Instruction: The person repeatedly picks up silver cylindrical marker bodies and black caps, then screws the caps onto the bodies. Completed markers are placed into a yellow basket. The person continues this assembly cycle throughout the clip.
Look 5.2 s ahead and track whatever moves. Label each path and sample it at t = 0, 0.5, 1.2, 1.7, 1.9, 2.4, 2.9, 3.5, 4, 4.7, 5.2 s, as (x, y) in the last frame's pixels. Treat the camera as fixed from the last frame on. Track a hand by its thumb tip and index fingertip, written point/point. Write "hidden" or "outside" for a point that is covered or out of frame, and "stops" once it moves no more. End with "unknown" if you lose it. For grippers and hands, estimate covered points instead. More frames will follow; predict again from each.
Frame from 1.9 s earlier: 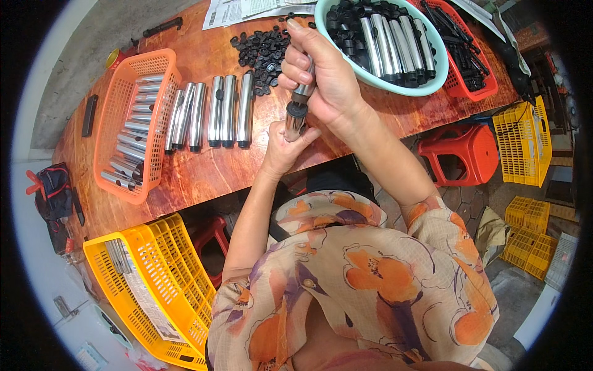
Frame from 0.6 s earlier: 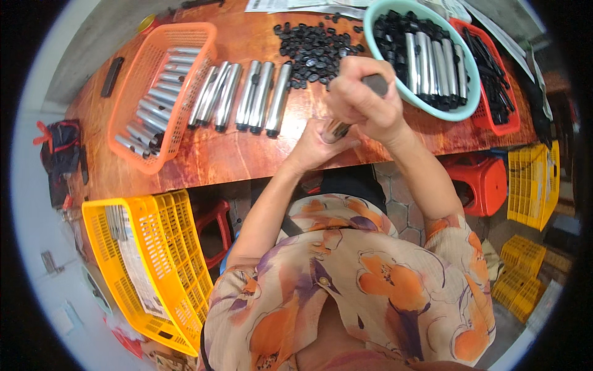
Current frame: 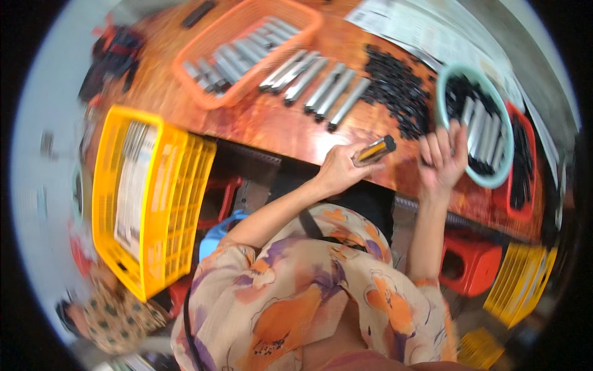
metal hand tool with dark handle: (430, 160) (415, 172) (418, 174) (418, 173) (417, 172) (415, 174) (410, 176) (413, 176) stops
silver marker body with black end: (373, 151) (133, 173) (137, 150) (146, 148) (143, 145) stops
silver marker body with black end: (305, 81) (305, 81) (305, 81) (305, 81) (305, 81) (305, 81) (307, 81) (198, 70) (141, 160) (153, 145) (151, 145)
left hand: (376, 167)/(368, 158) (142, 168)/(147, 165) (135, 146)/(138, 147) (145, 147)/(156, 144) (146, 142)/(156, 139) (116, 127)/(121, 126) (314, 83)/(311, 79) (204, 76)/(199, 69) (132, 153)/(135, 153) (146, 158)/(149, 156) (146, 157)/(148, 156)
right hand: (466, 126)/(457, 144) (432, 138)/(428, 153) (439, 141)/(428, 145) (438, 138)/(429, 149) (440, 140)/(424, 139) (435, 139)/(430, 154) (432, 140)/(426, 157) (433, 140)/(427, 156) (434, 138)/(427, 152) (437, 139)/(426, 147) (438, 139)/(425, 143)

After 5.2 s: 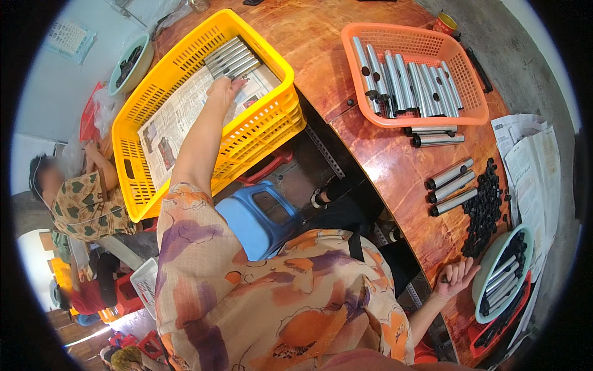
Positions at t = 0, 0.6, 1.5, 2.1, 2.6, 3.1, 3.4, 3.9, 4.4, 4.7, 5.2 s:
silver marker body with black end: (438, 140) (438, 140) (431, 147) (392, 105) (229, 74) (241, 77) (245, 78) stops
silver marker body with black end: (449, 173) (449, 173) (449, 173) (449, 173) (449, 173) (449, 173) (449, 173) (449, 173) (449, 173) (444, 158) (231, 43)
left hand: (227, 78)/(229, 78) (386, 94)/(393, 85) (448, 152)/(443, 141) (381, 63)/(370, 61) (213, 77)/(218, 82) (220, 81)/(229, 83) (227, 79)/(234, 84) (210, 70)/(205, 75) (454, 178)/(458, 163) (457, 162)/(462, 148) (222, 30)/(210, 25)

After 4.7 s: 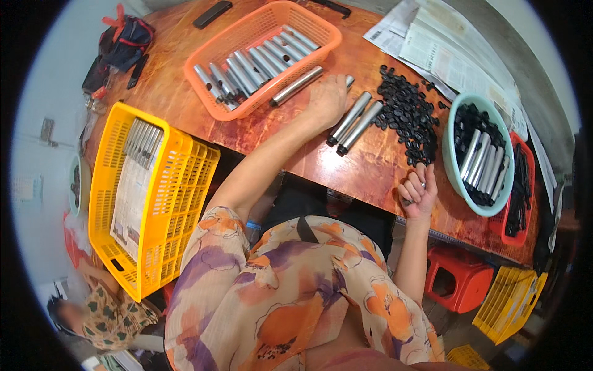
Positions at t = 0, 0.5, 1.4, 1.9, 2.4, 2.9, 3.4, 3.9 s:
silver marker body with black end: (334, 100) (125, 129) (164, 146) (165, 146) (159, 148) stops
silver marker body with black end: (349, 118) (349, 118) (349, 118) (349, 118) (349, 118) (341, 107) (284, 115) (141, 157)
left hand: (346, 95)/(342, 80) (113, 126)/(106, 125) (148, 158)/(157, 161) (146, 157)/(157, 168) (241, 112)/(238, 107) (352, 94)/(345, 76) (273, 84)/(293, 83) (126, 154)/(130, 153)

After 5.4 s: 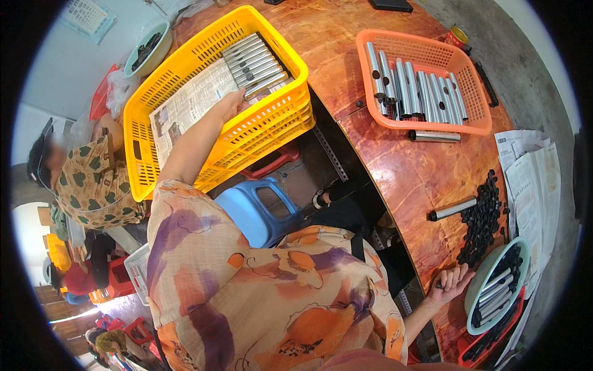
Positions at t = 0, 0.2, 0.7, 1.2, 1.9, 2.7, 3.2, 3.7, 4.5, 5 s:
silver marker body with black end: (452, 210) (452, 210) (452, 210) (452, 205) (240, 49) (235, 105) (239, 105) (273, 94) hidden hidden
left hand: (244, 87)/(253, 97) (246, 86)/(250, 98) (339, 77)/(336, 73) (453, 208)/(460, 193) (238, 44)/(246, 47) (227, 103)/(228, 95) (226, 108)/(225, 100) (261, 99)/(251, 96) (260, 87)/(242, 89) (427, 161)/(432, 155)

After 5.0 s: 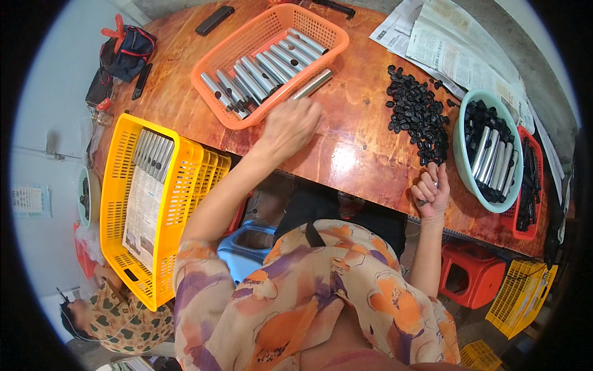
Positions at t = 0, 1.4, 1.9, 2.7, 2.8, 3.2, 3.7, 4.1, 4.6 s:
metal hand tool with dark handle: (423, 199) (435, 194) (437, 194) (437, 194) (436, 195) (433, 195) (431, 197) (427, 198) (425, 198)
silver marker body with black end: (308, 89) (150, 187) (180, 162) (178, 176) (182, 173) (184, 171) hidden hidden hidden
left hand: (312, 118)/(309, 110) (137, 171)/(148, 169) (187, 159)/(179, 156) (179, 192)/(175, 192) (180, 190)/(178, 191) (182, 180)/(178, 179) (174, 175)/(169, 177) (159, 181)/(155, 185) (158, 185)/(154, 189)
right hand: (443, 164)/(438, 180) (454, 159)/(444, 170) (455, 159)/(448, 175) (455, 159)/(448, 175) (455, 159)/(448, 175) (454, 160)/(443, 171) (450, 161)/(444, 176) (446, 162)/(440, 177) (443, 163)/(438, 178)

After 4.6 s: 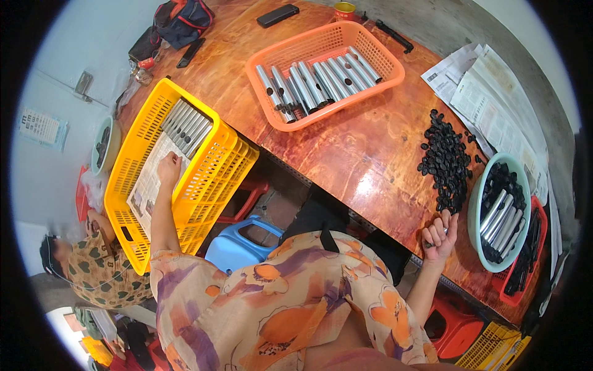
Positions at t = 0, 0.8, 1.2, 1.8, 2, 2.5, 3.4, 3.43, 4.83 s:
metal hand tool with dark handle: (432, 241) (429, 241) (432, 236) (437, 239) (440, 241) (447, 241) stops
small black oval cap: (270, 91) hidden hidden hidden hidden hidden (197, 152) (197, 152) (202, 152)
left hand: (180, 157)/(176, 159) (271, 90)/(281, 80) (280, 89)/(269, 86) (310, 85)/(297, 80) (274, 78)/(268, 70) (191, 154)/(189, 155) (199, 170)/(199, 150) (199, 170)/(199, 149) (196, 164)/(188, 148)
right hand: (457, 213)/(449, 226) (453, 213)/(445, 227) (451, 211)/(443, 227) (462, 212)/(453, 226) (466, 213)/(456, 225) (472, 212)/(462, 226) (479, 212)/(467, 223) (479, 212)/(467, 222) (474, 212)/(464, 222)

